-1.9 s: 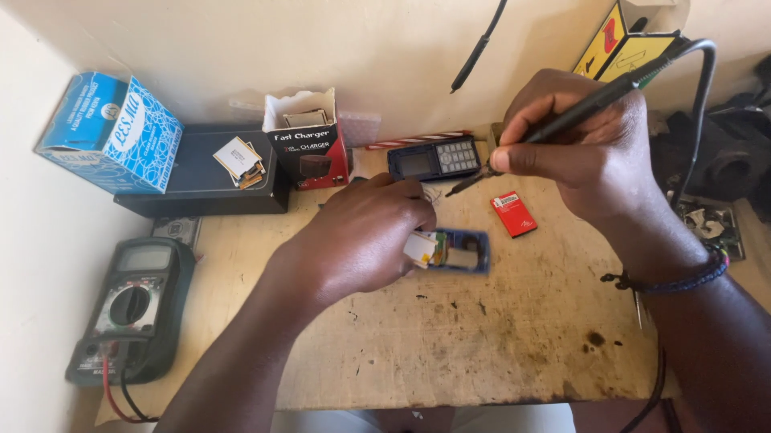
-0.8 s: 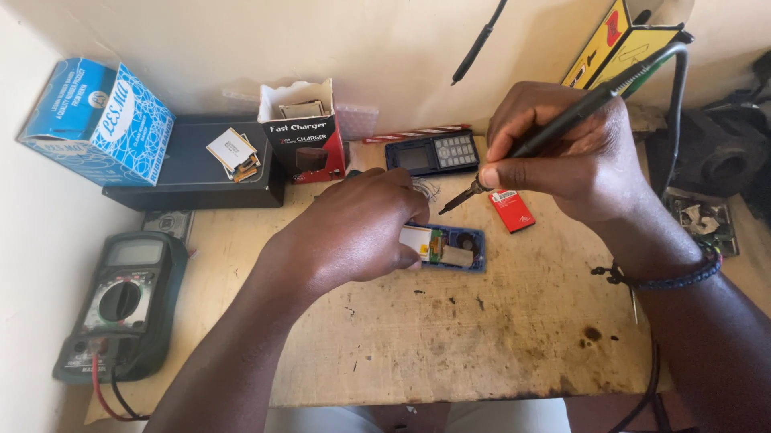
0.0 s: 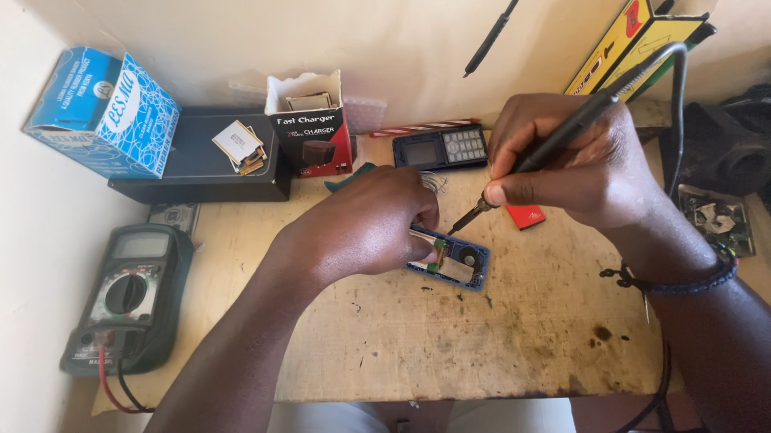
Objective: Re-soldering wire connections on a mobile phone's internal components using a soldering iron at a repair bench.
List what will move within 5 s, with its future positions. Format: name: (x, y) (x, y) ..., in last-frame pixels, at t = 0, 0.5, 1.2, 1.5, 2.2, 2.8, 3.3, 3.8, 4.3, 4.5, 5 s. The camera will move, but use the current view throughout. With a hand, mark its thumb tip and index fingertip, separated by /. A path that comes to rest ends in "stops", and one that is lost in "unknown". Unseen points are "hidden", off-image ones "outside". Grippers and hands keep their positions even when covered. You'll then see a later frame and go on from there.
black soldering iron: (554, 142) (556, 146) (544, 156) (547, 151) (570, 133) (570, 132) (568, 129) (570, 111) (562, 135) stops
opened blue phone with exposed circuit board: (438, 255) (440, 255) (438, 255) (438, 256) (420, 259) (420, 259) (430, 254) (428, 228) (426, 228) (427, 228) (432, 226)
dark green cloth piece: (349, 179) (349, 179) (349, 179) (349, 179) (375, 219) (272, 218) (241, 232) stops
left hand: (430, 257)/(421, 239) (427, 247)/(421, 239) (431, 254)/(420, 240) (430, 253)/(421, 237) (323, 224)/(365, 241) (247, 207)/(292, 207) (379, 246)/(398, 243) (391, 214)/(436, 210) (417, 207)/(429, 204) (427, 224)/(433, 211) (426, 219)/(440, 209)
right hand: (478, 189)/(502, 182) (474, 196)/(502, 188) (467, 209)/(490, 201) (468, 201)/(493, 196) (490, 175)/(516, 169) (489, 174)/(516, 168) (486, 175)/(510, 166) (489, 159)/(518, 151) (484, 154)/(503, 159) stops

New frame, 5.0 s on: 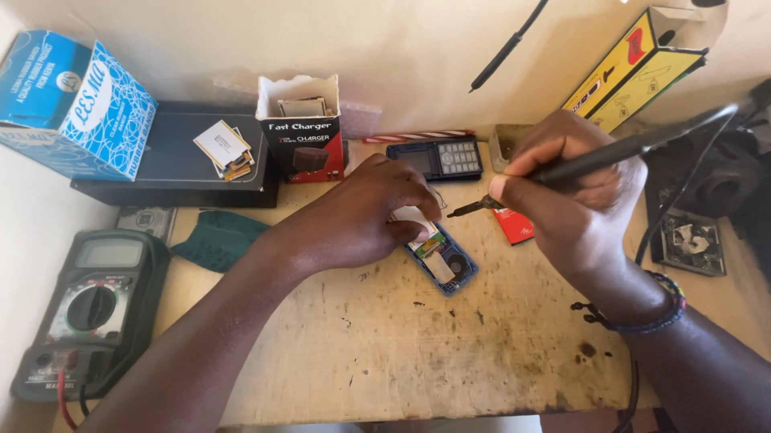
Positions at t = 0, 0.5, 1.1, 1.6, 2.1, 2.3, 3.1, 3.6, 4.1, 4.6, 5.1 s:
black soldering iron: (576, 166) (570, 169) (563, 171) (559, 175) (561, 177) (559, 178) (553, 186) (546, 194) (546, 199) (565, 195) (563, 195)
right hand: (495, 178)/(515, 189) (483, 193)/(514, 196) (478, 192)/(508, 201) (474, 195)/(501, 204) (475, 196)/(502, 206) (473, 200)/(501, 208) (464, 204)/(496, 211) (460, 212)/(490, 221) (461, 221)/(487, 225) (468, 217)/(498, 221) (466, 214)/(497, 220)

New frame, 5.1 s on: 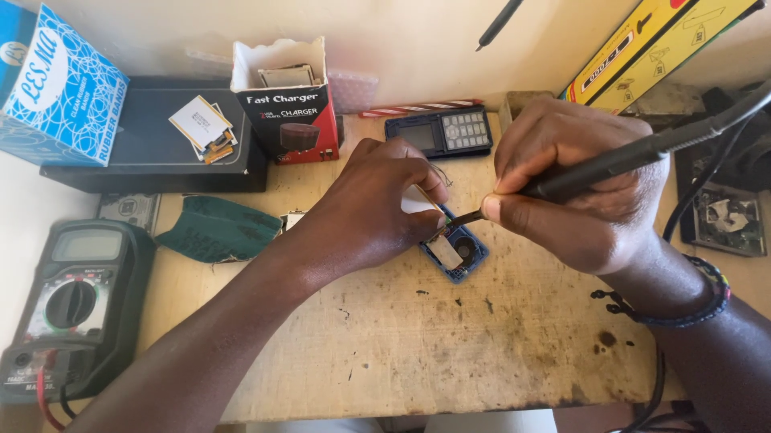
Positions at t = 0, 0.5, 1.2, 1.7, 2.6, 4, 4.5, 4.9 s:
black soldering iron: (590, 171) (592, 100) (577, 100) (550, 106) (533, 162) (527, 165) stops
opened blue phone with exposed circuit board: (440, 230) (437, 227) (436, 229) (400, 230) stops
left hand: (442, 226)/(443, 209) (441, 223)/(442, 213) (434, 236)/(444, 204) (377, 221)/(418, 178) (405, 230)/(415, 199) stops
right hand: (473, 196)/(510, 202) (500, 163)/(516, 153) (530, 146)/(538, 122) (517, 143)/(515, 123) (457, 201)/(481, 191) (454, 193)/(480, 190) stops

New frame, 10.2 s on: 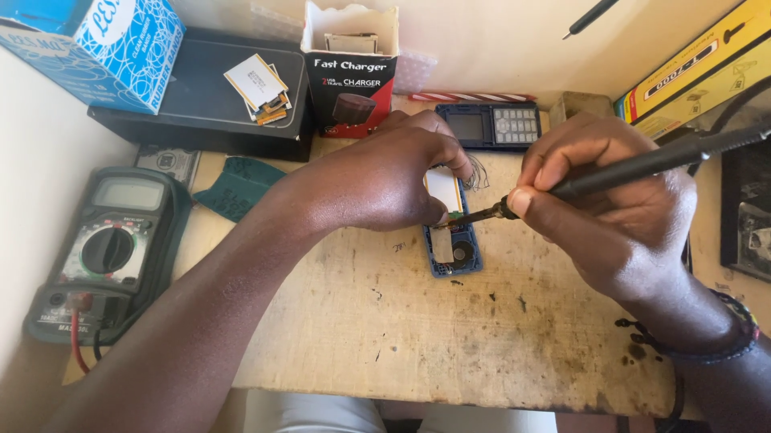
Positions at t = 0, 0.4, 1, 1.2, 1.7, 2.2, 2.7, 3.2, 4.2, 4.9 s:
black soldering iron: (605, 177) (603, 175) (602, 178) (602, 177) (602, 179) (606, 173) (600, 176) (597, 180) (589, 184) (587, 185)
left hand: (440, 219)/(466, 184) (440, 223)/(466, 184) (425, 212)/(467, 181) stops
right hand: (518, 196)/(544, 193) (517, 191)/(545, 191) (517, 197)/(542, 191) (516, 194)/(543, 190) (516, 197)/(542, 194) (519, 187)/(547, 191) (514, 192)/(542, 189) (510, 196)/(538, 190) (504, 196)/(532, 191) (505, 203)/(529, 195)

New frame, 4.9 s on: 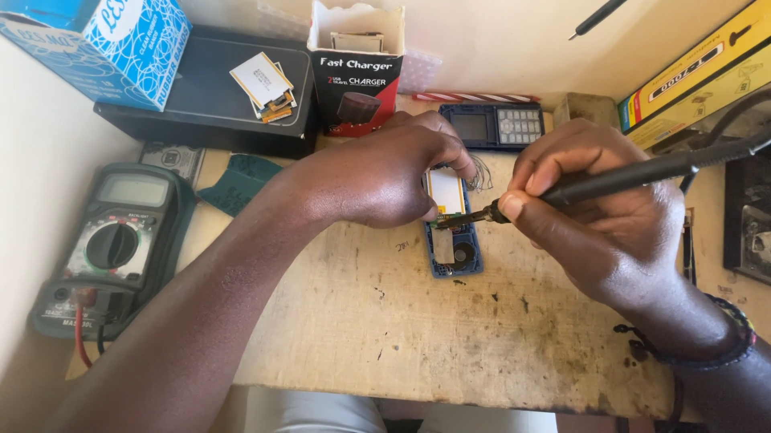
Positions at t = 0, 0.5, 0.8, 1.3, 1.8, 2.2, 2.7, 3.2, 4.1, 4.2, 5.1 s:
black soldering iron: (593, 185) (601, 183) (602, 184) (610, 176) (609, 178) (607, 178) (607, 181) (610, 178) stops
right hand: (510, 203)/(534, 194) (514, 197)/(539, 191) (516, 199)/(541, 190) (521, 188)/(550, 185) (521, 196)/(547, 194) (519, 196)/(544, 194) (520, 197)/(545, 191) (520, 197)/(546, 194) (526, 183)/(556, 189) stops

